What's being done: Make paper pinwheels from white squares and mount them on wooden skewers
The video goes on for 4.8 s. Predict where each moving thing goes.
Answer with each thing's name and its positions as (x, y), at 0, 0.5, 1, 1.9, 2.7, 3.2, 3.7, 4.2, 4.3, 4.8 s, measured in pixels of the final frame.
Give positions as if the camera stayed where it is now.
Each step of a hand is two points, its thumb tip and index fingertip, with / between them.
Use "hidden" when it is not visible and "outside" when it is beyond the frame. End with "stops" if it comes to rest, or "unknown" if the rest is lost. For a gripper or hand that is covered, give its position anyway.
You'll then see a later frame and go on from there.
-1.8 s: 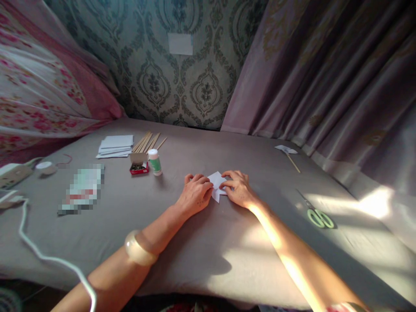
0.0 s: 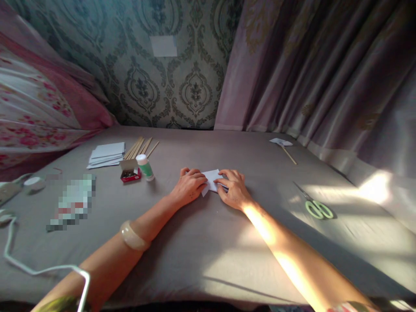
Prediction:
left hand: (206, 185)/(208, 185) (205, 184)/(208, 185) (206, 184)/(207, 186) (200, 181)/(204, 181) (199, 177)/(203, 178) (205, 193)/(206, 196) stops
right hand: (219, 186)/(213, 184) (217, 187)/(212, 186) (214, 186)/(213, 189) (231, 183)/(222, 178) (213, 195)/(214, 196) (212, 196)/(211, 195) (209, 195)/(209, 196) (209, 197)/(211, 201) (209, 197)/(211, 200) (210, 193)/(212, 198)

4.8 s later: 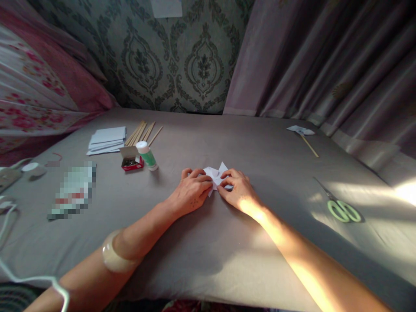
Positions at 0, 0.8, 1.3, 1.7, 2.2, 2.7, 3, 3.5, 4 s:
left hand: (211, 188)/(213, 191) (210, 188)/(215, 189) (211, 189)/(217, 188) (210, 189)/(217, 188) (210, 189)/(217, 188) (211, 189)/(216, 189) (211, 189)/(216, 189) (209, 187)/(213, 189) (202, 177)/(207, 178)
right hand: (218, 186)/(220, 191) (218, 183)/(221, 188) (219, 184)/(221, 188) (219, 184)/(221, 188) (219, 182)/(221, 185) (224, 183)/(215, 182) (224, 184)/(213, 183) (222, 183)/(213, 187) (217, 179)/(215, 186)

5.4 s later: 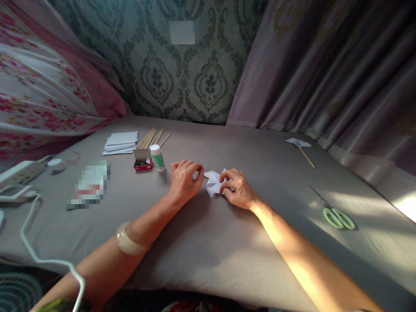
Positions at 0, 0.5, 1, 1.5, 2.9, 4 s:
green and white glue stick: (157, 158) (157, 156) (185, 153) (218, 164) (225, 172) (221, 172)
left hand: (201, 171)/(202, 173) (164, 158)/(148, 149) (191, 158)/(184, 153) (212, 170)/(211, 167) (213, 192)/(216, 193) (213, 192)/(219, 193)
right hand: (224, 188)/(221, 196) (226, 185)/(221, 191) (227, 173)/(224, 169) (223, 170)/(223, 165) (219, 172)/(225, 174) (218, 173)/(223, 173)

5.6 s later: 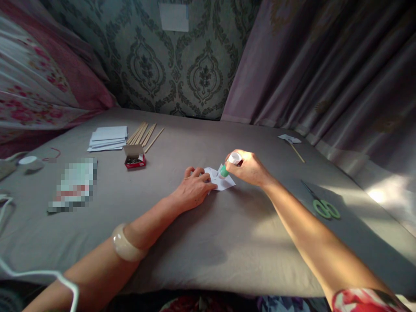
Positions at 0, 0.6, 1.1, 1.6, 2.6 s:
white folded paper pinwheel: (220, 179) (218, 180) (218, 181) (220, 178) (212, 184)
green and white glue stick: (228, 166) (219, 168) (219, 167) (231, 151) (204, 165)
left hand: (210, 189)/(217, 189) (210, 189)/(216, 189) (211, 189)/(217, 189) (210, 188)/(217, 189) (212, 169)/(210, 169)
right hand: (228, 164)/(228, 165) (217, 168)/(218, 168) (217, 168)/(217, 168) (234, 147)/(234, 150) (214, 178)/(214, 173)

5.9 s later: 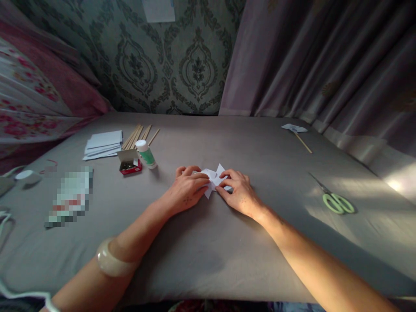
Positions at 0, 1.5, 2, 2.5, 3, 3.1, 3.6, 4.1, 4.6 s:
left hand: (207, 187)/(212, 186) (208, 191)/(215, 190) (207, 191)/(215, 190) (208, 192)/(214, 191) (207, 194)/(213, 191) (207, 193)/(213, 192) (209, 193)/(212, 196) (211, 197)/(209, 200) (217, 194)/(216, 192)
right hand: (216, 187)/(218, 191) (217, 185)/(220, 190) (217, 185)/(220, 190) (224, 187)/(215, 184) (219, 186)/(212, 186) (218, 185)/(211, 186) (220, 179)/(212, 187) (220, 171)/(212, 179) (236, 174)/(229, 171)

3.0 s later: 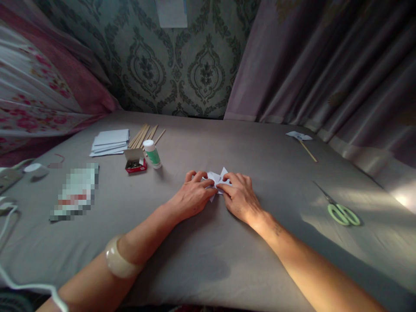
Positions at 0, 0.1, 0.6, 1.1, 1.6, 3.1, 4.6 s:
left hand: (211, 197)/(217, 194) (211, 196)/(217, 195) (214, 196)/(216, 199) (216, 200)/(213, 203) (222, 197)/(220, 196) (210, 186)/(213, 189) (219, 192)/(218, 191)
right hand: (223, 189)/(216, 189) (223, 189)/(215, 189) (225, 183)/(216, 190) (225, 174)/(217, 182) (241, 178)/(233, 175) (227, 195)/(226, 199) (225, 186)/(226, 189)

